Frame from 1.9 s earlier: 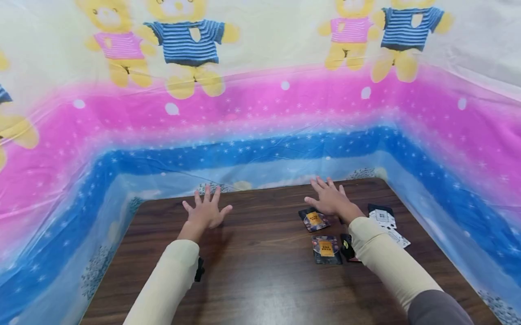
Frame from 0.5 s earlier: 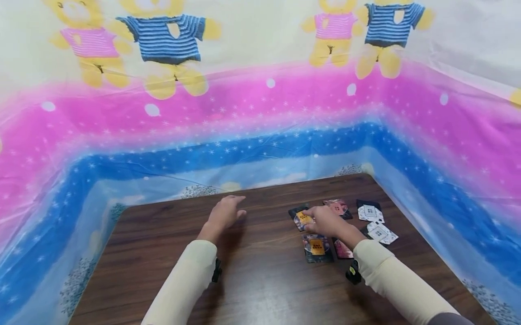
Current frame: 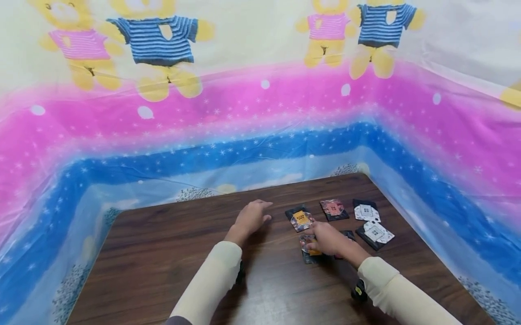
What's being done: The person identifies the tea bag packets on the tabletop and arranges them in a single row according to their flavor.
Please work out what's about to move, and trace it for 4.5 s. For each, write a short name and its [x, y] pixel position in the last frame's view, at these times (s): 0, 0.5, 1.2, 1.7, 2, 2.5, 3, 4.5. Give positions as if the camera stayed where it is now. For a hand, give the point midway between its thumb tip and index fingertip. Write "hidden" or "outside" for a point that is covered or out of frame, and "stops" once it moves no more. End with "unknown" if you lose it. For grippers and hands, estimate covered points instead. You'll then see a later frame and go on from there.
yellow-label tea packet: [300, 218] [300, 218] [304, 220] [296, 221] [288, 221] [276, 222] [264, 221] [213, 225]
left hand: [266, 207] [288, 211] [302, 220] [295, 219] [288, 220] [275, 220] [263, 218] [215, 219]

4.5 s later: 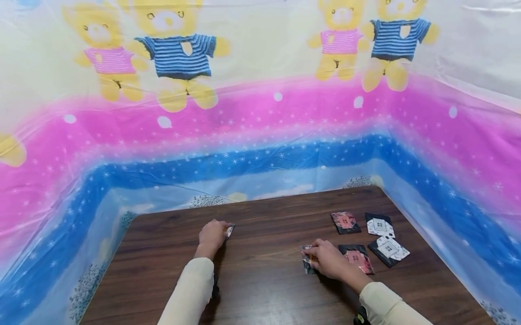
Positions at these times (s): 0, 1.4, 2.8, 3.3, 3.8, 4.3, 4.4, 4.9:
yellow-label tea packet: [224, 230] [200, 235] [199, 238] stops
yellow-label tea packet: [314, 259] [303, 253] [260, 245] [249, 243] [239, 241] [233, 239] stops
left hand: [225, 225] [200, 231] stops
right hand: [300, 254] [289, 250] [246, 241] [236, 239] [226, 237] [220, 234] stops

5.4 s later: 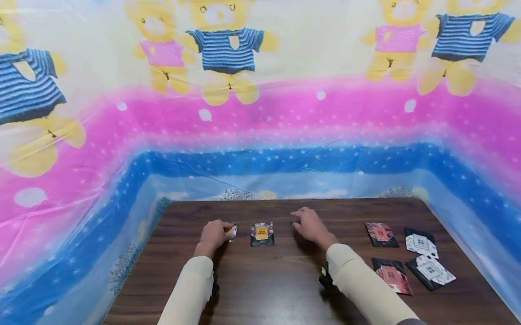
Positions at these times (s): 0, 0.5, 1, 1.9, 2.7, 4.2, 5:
salmon-pink and black tea packet: [382, 235] [382, 235] [381, 234] [381, 233] [364, 231] [333, 232] [314, 233]
right hand: [285, 216] [322, 217] [353, 219] [358, 226] [343, 225] [314, 226] [296, 227]

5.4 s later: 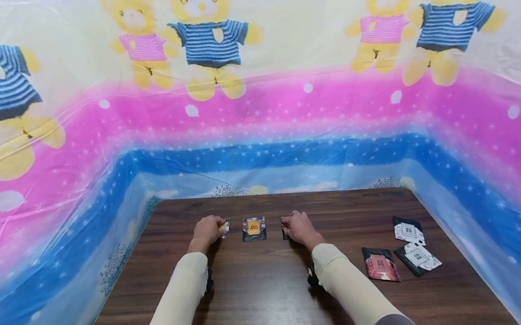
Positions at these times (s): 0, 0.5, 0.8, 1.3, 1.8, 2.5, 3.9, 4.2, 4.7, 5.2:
red and black tea packet: [381, 264] [381, 264] [381, 264] [381, 264] [381, 264] [381, 264] [382, 264] [383, 264] [377, 259] [362, 248]
right hand: [277, 223] [271, 223] [269, 223] [272, 220] [288, 219] [319, 229] [358, 256] [360, 257] [356, 252] [344, 242]

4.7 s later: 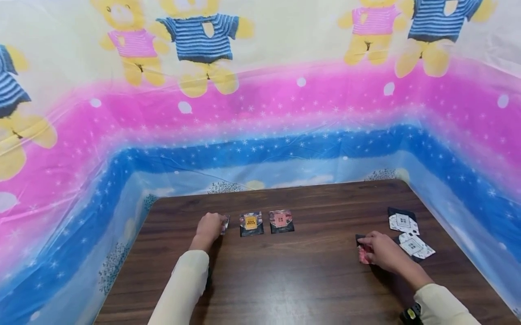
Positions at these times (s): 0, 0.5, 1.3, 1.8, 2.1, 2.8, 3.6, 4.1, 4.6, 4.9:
red and black tea packet: [371, 250] [357, 239] [342, 231] [332, 226] [327, 225] [318, 222] [309, 220] stops
right hand: [351, 244] [340, 235] [325, 226] [317, 222] [312, 221] [303, 219] [295, 217] [297, 212] [328, 208] [350, 216]

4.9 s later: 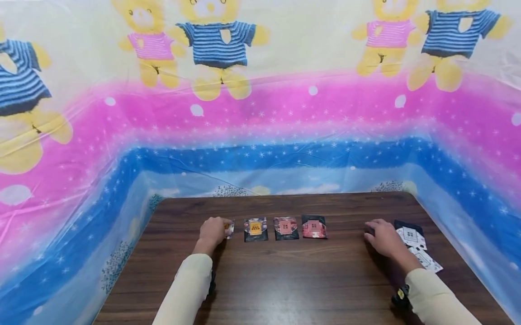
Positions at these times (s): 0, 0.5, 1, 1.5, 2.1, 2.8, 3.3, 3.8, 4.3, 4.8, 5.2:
white and black tea packet: [424, 261] [424, 261] [416, 259] [406, 256] [395, 251] [386, 247] [379, 244] [370, 240] [358, 234] [348, 229] [343, 227]
right hand: [356, 225] [394, 246] [399, 255] [388, 253] [374, 246] [366, 243] [360, 241] [352, 237] [342, 232] [332, 227] [329, 225]

